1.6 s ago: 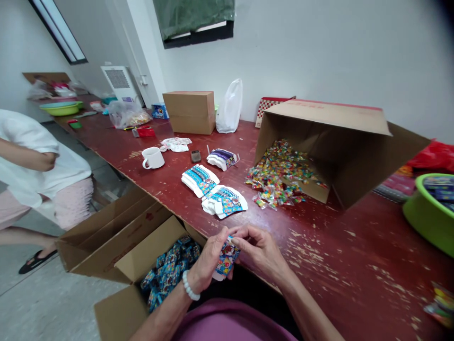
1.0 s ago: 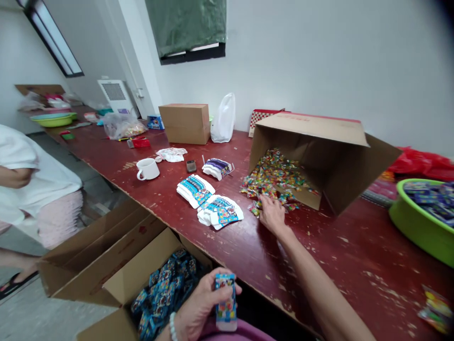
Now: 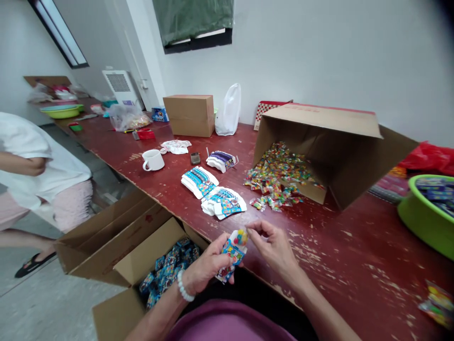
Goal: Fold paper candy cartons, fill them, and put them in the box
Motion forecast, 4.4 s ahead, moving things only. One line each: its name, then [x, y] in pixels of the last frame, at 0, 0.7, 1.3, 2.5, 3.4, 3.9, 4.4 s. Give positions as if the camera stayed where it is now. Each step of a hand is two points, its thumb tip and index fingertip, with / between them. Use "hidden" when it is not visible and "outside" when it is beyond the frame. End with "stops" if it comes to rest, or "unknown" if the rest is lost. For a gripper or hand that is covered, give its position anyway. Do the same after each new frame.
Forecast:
blue printed candy carton: [231, 256] [225, 263] [222, 263] [218, 261] hidden hidden hidden
left hand: [237, 262]/[242, 247] [230, 239]/[239, 241] [222, 235]/[228, 225] [223, 232]/[235, 228] [183, 235]/[185, 229] [192, 229]/[194, 222] [213, 221]/[215, 210]
right hand: [249, 231]/[244, 232] [238, 243]/[228, 244] [230, 247]/[228, 250] [225, 252]/[221, 248] [229, 212]/[234, 193] [233, 211]/[233, 200] [230, 219]/[229, 210]

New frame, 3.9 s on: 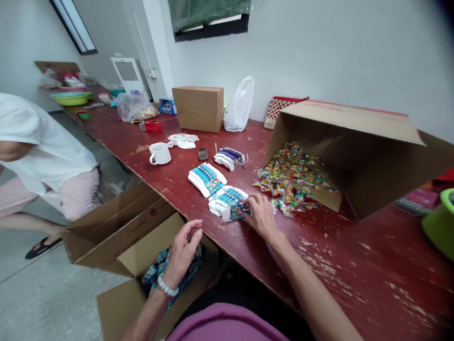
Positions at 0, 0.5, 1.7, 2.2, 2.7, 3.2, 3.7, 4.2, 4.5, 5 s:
blue printed candy carton: [239, 209] [237, 214] [240, 251] [241, 260] [248, 267] [247, 270] [248, 264] [249, 256] [251, 255] [248, 272]
left hand: [200, 231]/[201, 223] [222, 223]/[224, 211] [246, 264]/[251, 255] [247, 279]/[252, 271] [255, 289]/[253, 276] [258, 292]/[253, 279] [256, 286]/[251, 273] [262, 262]/[256, 255] [252, 254]/[240, 226] [251, 247]/[250, 246]
right hand: [242, 213]/[242, 202] [238, 221]/[237, 212] [251, 238]/[253, 242] [248, 254]/[248, 247] [254, 266]/[258, 270] [255, 275]/[254, 262] [257, 282]/[254, 264] [257, 243]/[254, 250] [257, 240]/[256, 228] [255, 244]/[254, 233]

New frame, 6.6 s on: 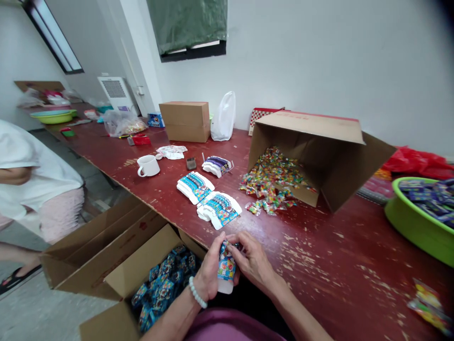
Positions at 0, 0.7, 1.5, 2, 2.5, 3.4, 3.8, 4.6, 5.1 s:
blue printed candy carton: [226, 264] [226, 256] [242, 279] [231, 256] [234, 264] [225, 261] [224, 261] [222, 263] [216, 255]
small clear candy packet: hidden [259, 227] [261, 227] [245, 242] [239, 247] hidden hidden hidden hidden
left hand: [226, 234]/[239, 245] [233, 239]/[226, 233] [240, 290]/[244, 266] [239, 262]/[240, 248] [245, 268]/[246, 253] [225, 236]/[231, 241] [223, 233]/[232, 241] [224, 236]/[235, 238] [217, 232]/[223, 228]
right hand: [231, 245]/[228, 245] [258, 231]/[256, 223] [258, 226]/[258, 222] [251, 240]/[250, 241] [245, 244]/[239, 231] [233, 246]/[231, 246] [233, 243]/[232, 239] [228, 247]/[226, 249] [217, 270]/[215, 236]

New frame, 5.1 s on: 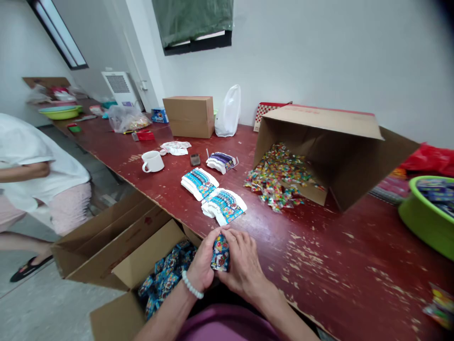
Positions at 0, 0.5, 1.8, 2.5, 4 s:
blue printed candy carton: [231, 208] [229, 209] [220, 256] [223, 269] [221, 256]
left hand: [222, 229]/[228, 225] [177, 231]/[180, 228] [220, 253]/[235, 256] [234, 270]/[239, 271] [238, 262]/[236, 257]
right hand: [222, 267]/[220, 233] [229, 214]/[240, 200] [230, 241]/[233, 216] [242, 258]/[236, 258] unknown

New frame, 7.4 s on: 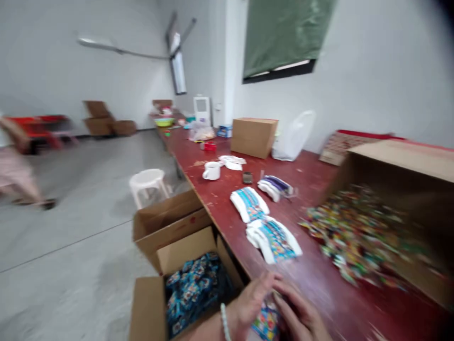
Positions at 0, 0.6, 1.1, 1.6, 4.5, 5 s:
blue printed candy carton: [266, 320] [288, 286] [277, 306] outside hidden [250, 299]
small clear candy packet: hidden [353, 267] [344, 291] [346, 303] hidden hidden
small clear candy packet: hidden [341, 257] [322, 285] stops
left hand: [271, 270]/[287, 280] [301, 276]/[290, 256] [284, 294]/[277, 279] outside unknown
right hand: [277, 302]/[270, 293] [344, 265]/[347, 255] [352, 296]/[350, 280] [347, 304]/[355, 312] unknown

